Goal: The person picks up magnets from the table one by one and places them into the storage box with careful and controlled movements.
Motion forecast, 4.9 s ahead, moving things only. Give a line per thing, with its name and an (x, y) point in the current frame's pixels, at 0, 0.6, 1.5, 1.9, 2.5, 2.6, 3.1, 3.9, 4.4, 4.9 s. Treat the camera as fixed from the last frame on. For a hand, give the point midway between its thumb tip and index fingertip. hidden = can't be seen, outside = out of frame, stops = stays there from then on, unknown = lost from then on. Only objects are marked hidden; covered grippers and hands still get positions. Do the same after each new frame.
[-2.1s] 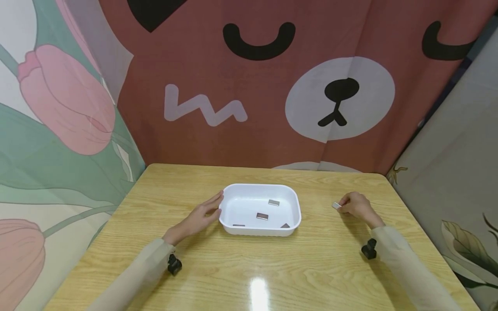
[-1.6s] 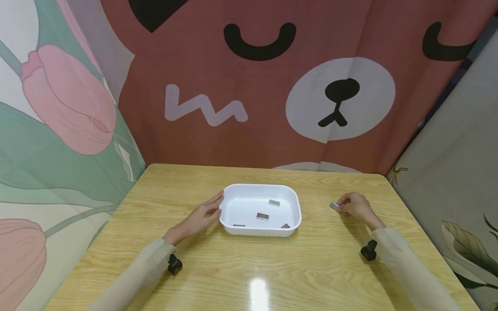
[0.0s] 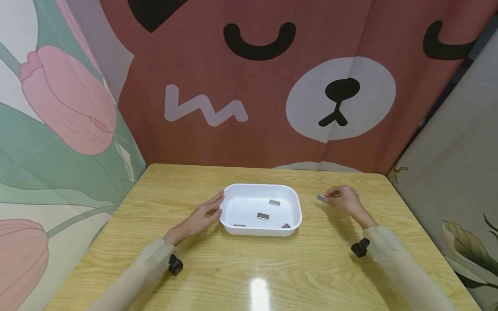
small rectangular silver magnet: (322, 199) (316, 196) (308, 192) (303, 190) (296, 190) (295, 190) (291, 189) (283, 189) (278, 189) (272, 187)
right hand: (328, 199) (323, 196) (313, 192) (309, 190) (302, 190) (301, 190) (297, 189) (288, 189) (283, 188) (277, 186)

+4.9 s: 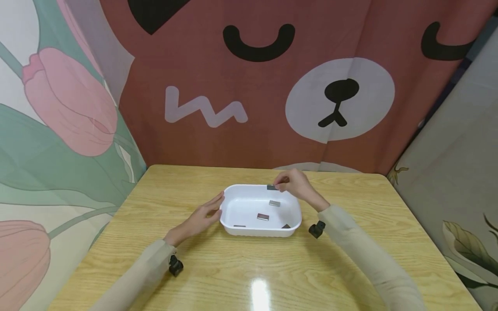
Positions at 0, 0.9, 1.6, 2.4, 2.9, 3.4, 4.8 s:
small rectangular silver magnet: (272, 187) (259, 189) (252, 192) (246, 195) (242, 199) (239, 200) (237, 203)
right hand: (277, 186) (263, 188) (256, 191) (250, 193) (248, 196) (244, 198) (242, 200)

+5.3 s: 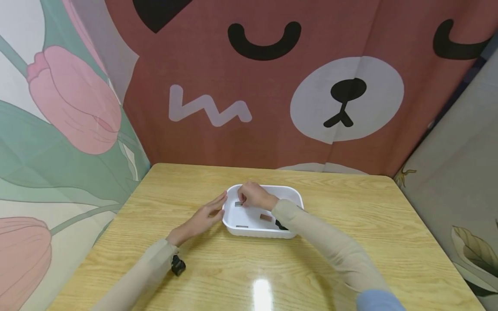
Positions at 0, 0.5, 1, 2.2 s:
right hand: (244, 204) (246, 203) (247, 202) (264, 190)

